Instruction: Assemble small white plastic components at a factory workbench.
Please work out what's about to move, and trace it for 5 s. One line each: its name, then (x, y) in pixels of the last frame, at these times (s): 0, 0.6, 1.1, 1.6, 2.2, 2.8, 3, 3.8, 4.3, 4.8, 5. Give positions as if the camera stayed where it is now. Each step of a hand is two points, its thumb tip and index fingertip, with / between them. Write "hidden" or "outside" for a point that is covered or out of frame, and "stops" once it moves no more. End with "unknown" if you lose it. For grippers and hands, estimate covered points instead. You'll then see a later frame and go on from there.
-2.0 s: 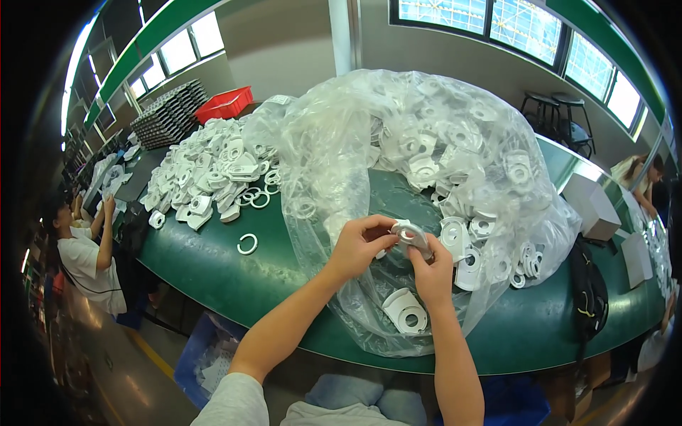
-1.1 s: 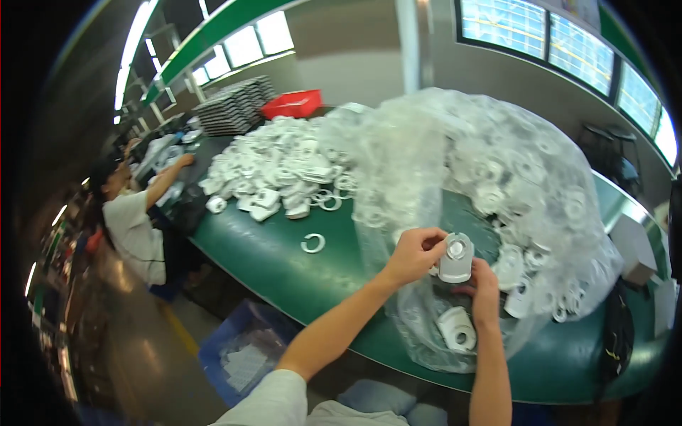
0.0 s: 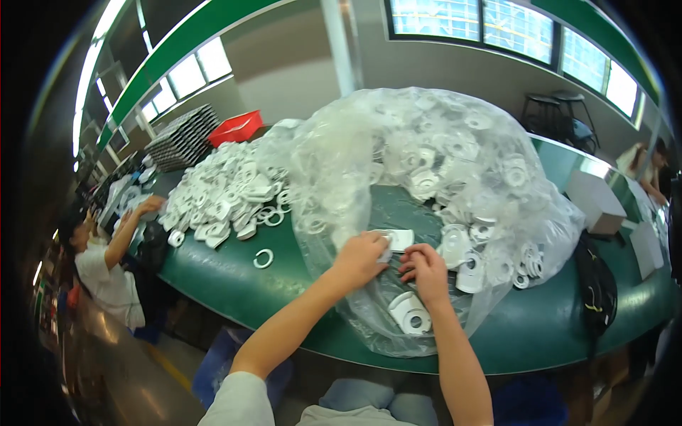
white plastic plate with hole: (384, 247) (382, 243) (389, 254) (398, 255) (406, 265) (402, 258) stops
white plastic split ring: (263, 258) (263, 258) (263, 258) (263, 258) (263, 258) (326, 236) (381, 226) (394, 244) stops
round white plastic insert: hidden hidden (411, 226) (395, 246) (402, 256) (399, 248) stops
left hand: (380, 264)/(384, 246) (506, 260)/(514, 256) (406, 223)/(410, 223) (387, 244)/(386, 240) (307, 259)/(306, 253) (330, 243)/(330, 236) (381, 239)/(382, 226) (381, 262)/(394, 254) (381, 264)/(395, 257) (370, 245)/(381, 239) (377, 245)/(383, 237)
right hand: (409, 252)/(403, 249) (390, 250)/(389, 247) (395, 253)/(396, 236) (402, 256)/(399, 245) (412, 247)/(406, 259) (421, 239)/(398, 249) (420, 239)/(397, 247) (418, 241)/(398, 248) (403, 253)/(395, 247) (399, 260)/(396, 250) (399, 261)/(397, 251)

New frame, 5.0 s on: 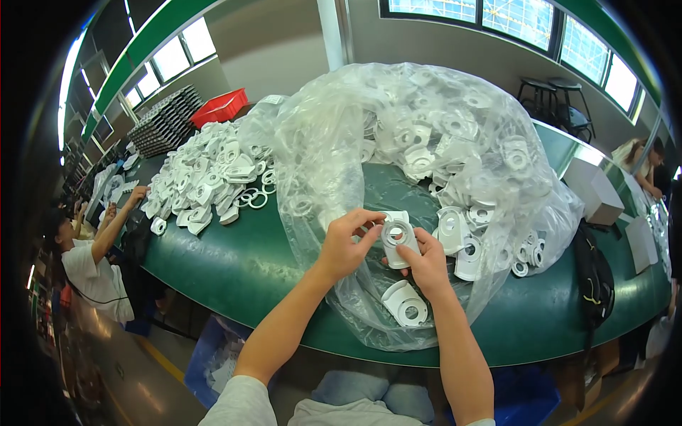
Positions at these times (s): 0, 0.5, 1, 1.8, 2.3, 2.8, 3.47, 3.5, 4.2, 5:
white plastic plate with hole: (400, 242) (395, 243) (399, 247) (393, 244) (399, 257) (395, 251) (400, 241) (397, 236) hidden hidden
white plastic split ring: (396, 232) (392, 233) (398, 233) (392, 239) (397, 247) (394, 240) (397, 232) (392, 227) hidden hidden
left hand: (375, 228)/(382, 219) (379, 230)/(382, 229) (385, 234)/(390, 224) (384, 236)/(387, 229) (388, 260)/(395, 252) (392, 248)/(394, 225) (384, 236)/(392, 216) (377, 233)/(384, 213) (254, 199)/(255, 189) (507, 278)/(510, 271)
right hand: (398, 246)/(396, 235) (394, 247)/(393, 236) (407, 232)/(392, 239) (398, 243)/(394, 244) (399, 263)/(404, 249) (410, 235)/(396, 245) (405, 246)/(405, 231) (408, 245)/(404, 232) (400, 240)/(392, 244) (387, 244)/(393, 242)

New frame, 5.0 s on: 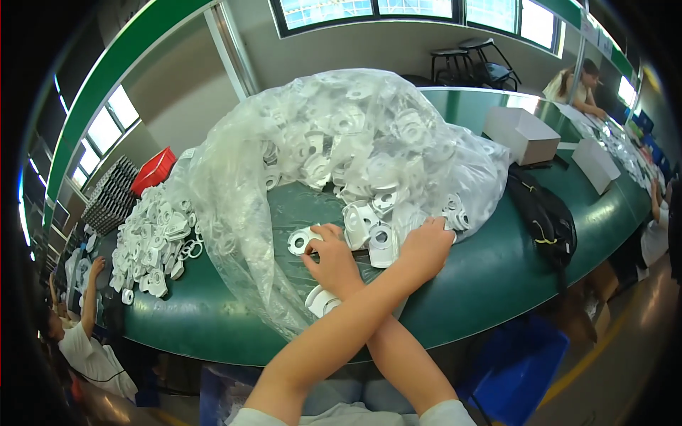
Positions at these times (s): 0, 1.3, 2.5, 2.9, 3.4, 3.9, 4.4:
white plastic plate with hole: (306, 241) (311, 255) (318, 257) (319, 254) (316, 255) (311, 263) (312, 263)
white plastic split ring: (194, 250) (194, 250) (204, 251) (237, 227) (289, 244) stops
left hand: (443, 250)/(445, 243) (305, 263)/(305, 252) (207, 259)/(205, 257) (225, 219)/(232, 217) (282, 233)/(287, 228) (287, 241)/(288, 234) (285, 239)/(285, 234)
right hand: (310, 255)/(314, 252) (315, 262)/(314, 234) (321, 247)/(315, 235) (319, 243)/(317, 233) (320, 248)/(316, 234) (316, 250)/(309, 241) (318, 244)/(308, 242)

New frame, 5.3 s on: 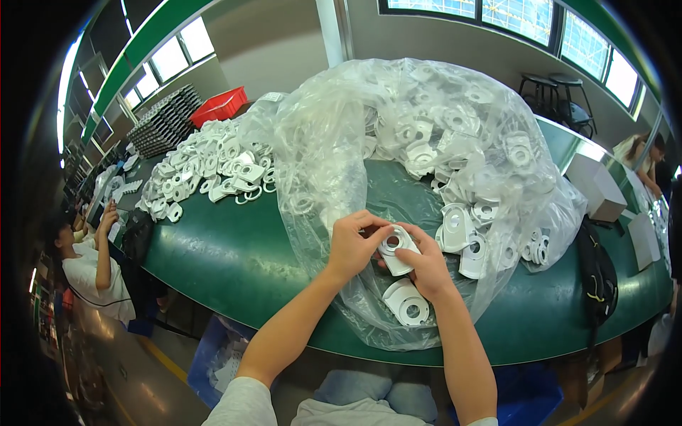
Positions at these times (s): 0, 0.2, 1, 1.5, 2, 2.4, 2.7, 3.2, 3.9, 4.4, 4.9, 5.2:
white plastic plate with hole: (399, 250) (400, 246) (404, 241) (401, 241) (400, 243) (399, 256) (394, 259) (404, 237) (403, 244) (404, 239) (259, 249) (187, 214)
round white plastic insert: (393, 242) (394, 236) (400, 230) (399, 231) (400, 231) (396, 248) (391, 250) (395, 244) (401, 234) (402, 230) (260, 242) hidden
white plastic split ring: (391, 240) (393, 236) (400, 230) (399, 231) (399, 229) (396, 245) (393, 248) (405, 235) (401, 234) (401, 229) (256, 243) hidden
left hand: (391, 229)/(390, 224) (384, 223)/(386, 221) (385, 226)/(389, 217) (384, 227)/(388, 221) (388, 226)/(393, 218) (388, 234)/(392, 228) (387, 237)/(388, 236) (392, 236)/(396, 226) (398, 241)/(402, 219) (396, 244)/(399, 216) (247, 245)/(248, 233) (214, 220)/(207, 208)
right hand: (399, 244)/(391, 227) (398, 250)/(396, 220) (401, 244)/(401, 217) (400, 240)/(394, 227) (404, 233)/(395, 235) (407, 235)/(394, 244) (398, 241)/(391, 254) (404, 241)/(403, 235) (415, 230)/(403, 238) (406, 247)/(400, 228) (417, 229)/(399, 229) (408, 233)/(393, 239)

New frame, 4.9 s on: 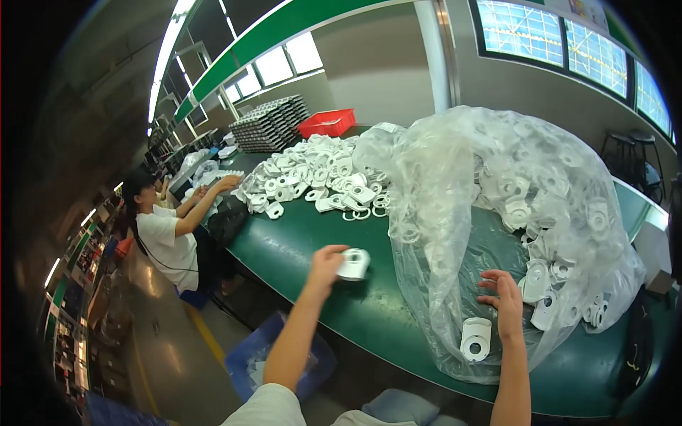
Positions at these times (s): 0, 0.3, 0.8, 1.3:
white plastic plate with hole: (353, 264) (286, 215) stops
left hand: (342, 257)/(345, 247) (313, 227)/(308, 215) (369, 218)/(373, 210) (354, 211)/(351, 203)
right hand: (503, 275)/(487, 273) (495, 277)/(480, 280) (492, 280)/(477, 288) (495, 278)/(480, 287)

